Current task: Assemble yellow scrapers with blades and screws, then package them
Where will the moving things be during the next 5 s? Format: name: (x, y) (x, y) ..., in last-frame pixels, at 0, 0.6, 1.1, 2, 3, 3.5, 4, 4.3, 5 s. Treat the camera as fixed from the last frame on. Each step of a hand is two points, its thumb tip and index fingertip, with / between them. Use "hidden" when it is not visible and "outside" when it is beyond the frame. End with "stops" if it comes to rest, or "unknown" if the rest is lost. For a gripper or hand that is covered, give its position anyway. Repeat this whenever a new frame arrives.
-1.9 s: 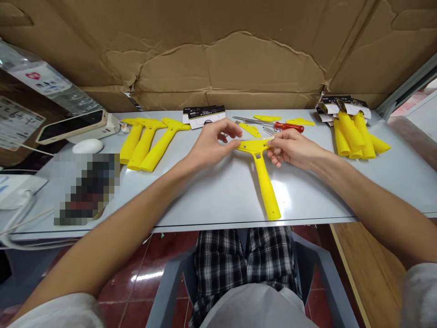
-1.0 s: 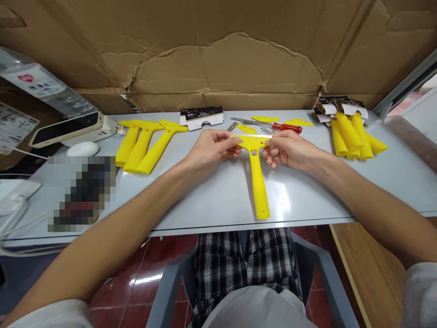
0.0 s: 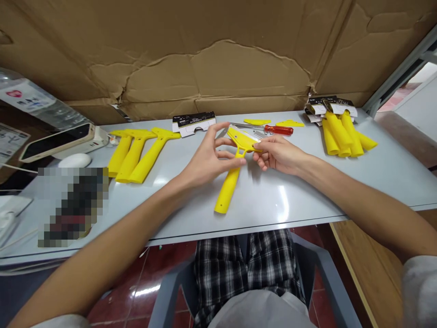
yellow scraper with blade: (235, 167) (229, 164) (230, 162) (233, 156) (217, 155) stops
left hand: (243, 160)/(233, 126) (238, 163)/(243, 141) (237, 162)/(238, 140) (228, 164)/(235, 143) (234, 156)/(232, 148) (232, 153)/(226, 145) (236, 154)/(229, 147) (236, 153)/(231, 147) (232, 161)/(224, 156)
right hand: (251, 148)/(253, 151) (246, 153)/(252, 158) (245, 154)/(249, 158) (242, 155)/(246, 161) (264, 121)/(265, 132) (263, 129)/(266, 136) (277, 133)/(271, 134) (268, 147)/(261, 146) (267, 139)/(265, 142)

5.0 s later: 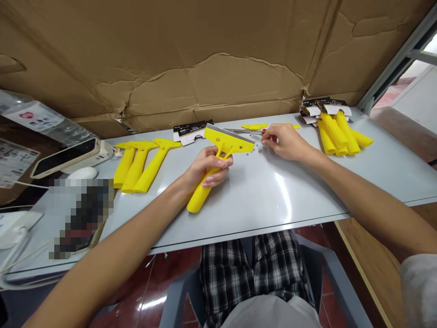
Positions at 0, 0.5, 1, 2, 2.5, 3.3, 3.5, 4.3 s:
yellow scraper with blade: (216, 164) (217, 167) (223, 169) (223, 169) (224, 170) (226, 172) (225, 172) (217, 164)
small metal screw: (262, 142) (259, 133) (249, 146) (247, 151) (247, 152) (246, 153) (247, 153) (237, 142)
left hand: (231, 166)/(223, 161) (233, 165)/(227, 160) (239, 166)/(233, 160) (239, 167)/(237, 159) (240, 167)/(238, 159) (243, 168)/(238, 165) (243, 168)/(238, 163) (231, 158)/(225, 151)
right hand: (265, 142)/(263, 146) (255, 135)/(259, 137) (246, 149)/(249, 148) (243, 153)/(248, 153) (247, 152)/(248, 154) (249, 152)/(251, 155) (245, 153)/(251, 154) (270, 130)/(273, 133)

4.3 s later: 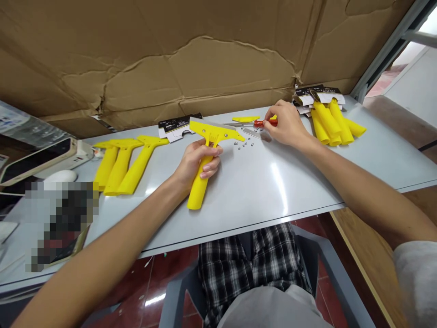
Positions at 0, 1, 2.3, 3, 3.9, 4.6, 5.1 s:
yellow scraper with blade: (206, 160) (202, 157) (194, 152) (196, 154) (196, 154) (199, 156) (201, 158)
red-handled screwdriver: (254, 124) (254, 126) (271, 103) (270, 106) (271, 105) (271, 106) (269, 108)
small metal screw: (226, 136) (218, 130) (207, 124) (208, 127) (207, 127) (210, 130) (213, 133)
left hand: (221, 153)/(214, 146) (215, 147)/(206, 144) (205, 141)/(196, 138) (206, 140)/(197, 139) (206, 140)/(198, 140) (211, 144)/(202, 141) (214, 147)/(205, 143)
right hand: (262, 122)/(266, 125) (264, 128)/(261, 125) (281, 88)/(292, 92) (283, 88)/(295, 95) (287, 91)/(301, 97) (288, 94)/(299, 97) (278, 88)/(298, 98)

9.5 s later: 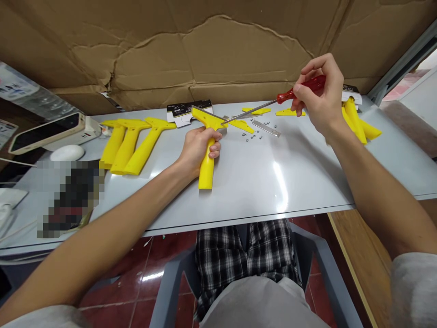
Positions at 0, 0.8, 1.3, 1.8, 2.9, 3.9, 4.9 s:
red-handled screwdriver: (277, 99) (276, 98) (277, 100) (277, 101) (294, 89) (289, 94) (283, 95)
right hand: (285, 86)/(305, 79) (283, 90)/(304, 80) (294, 78)/(304, 81) (289, 80)/(303, 85) (314, 63)/(324, 72) (311, 64)/(318, 73) (295, 81)/(313, 70)

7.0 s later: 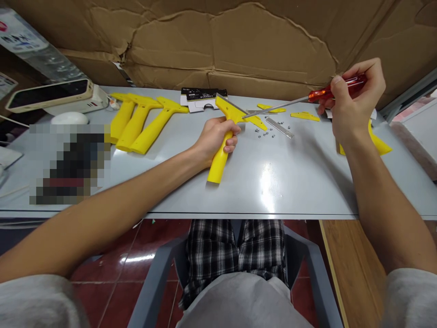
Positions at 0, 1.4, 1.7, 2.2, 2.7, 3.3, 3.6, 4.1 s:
right hand: (332, 77)/(343, 79) (329, 79)/(337, 84) (317, 94)/(336, 73) (325, 87)/(335, 82) (323, 84)/(333, 84) (320, 93)/(334, 83) (316, 95)/(331, 82) (319, 99)/(336, 79)

